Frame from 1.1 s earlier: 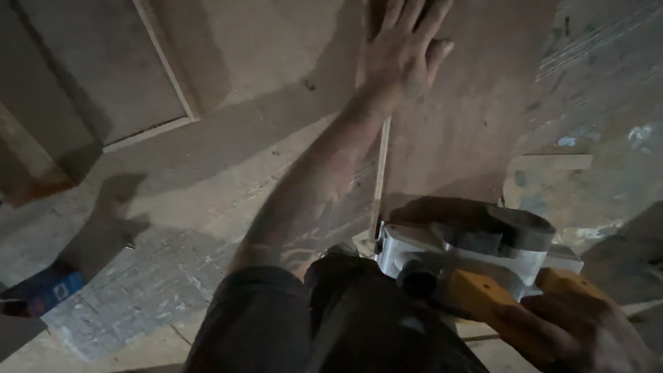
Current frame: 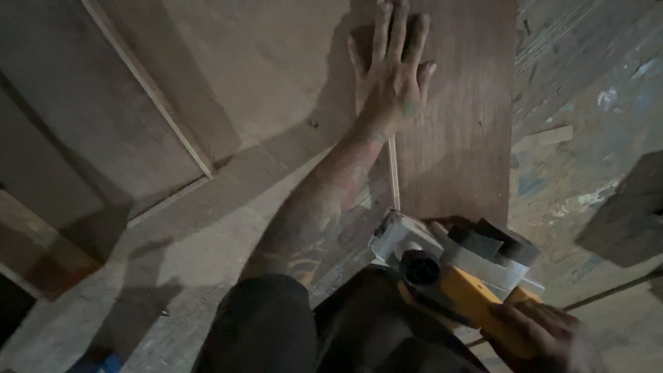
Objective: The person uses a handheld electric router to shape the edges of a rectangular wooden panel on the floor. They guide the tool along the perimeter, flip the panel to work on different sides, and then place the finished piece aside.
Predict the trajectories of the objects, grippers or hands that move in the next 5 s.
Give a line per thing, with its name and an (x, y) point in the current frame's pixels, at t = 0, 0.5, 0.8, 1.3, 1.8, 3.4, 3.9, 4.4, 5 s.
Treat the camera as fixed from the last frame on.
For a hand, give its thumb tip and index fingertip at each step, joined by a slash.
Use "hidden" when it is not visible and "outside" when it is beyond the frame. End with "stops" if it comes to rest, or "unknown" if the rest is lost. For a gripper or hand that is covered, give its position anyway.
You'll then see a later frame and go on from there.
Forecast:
yellow and silver electric planer: (462, 274) (445, 270) (435, 253) (415, 152) (439, 136) (505, 279) (468, 290) (444, 282) (442, 197)
left hand: (434, 64)/(426, 17) (441, 69)/(428, 22) (445, 63)/(432, 21) (398, 7)/outside outside unknown
right hand: (489, 336)/(492, 297) (453, 334)/(477, 304) (440, 310)/(471, 292) (420, 188)/(458, 164) (451, 156)/(472, 120) (538, 345)/(529, 306) (497, 357)/(499, 317) (463, 343)/(491, 315) (448, 255)/(486, 235)

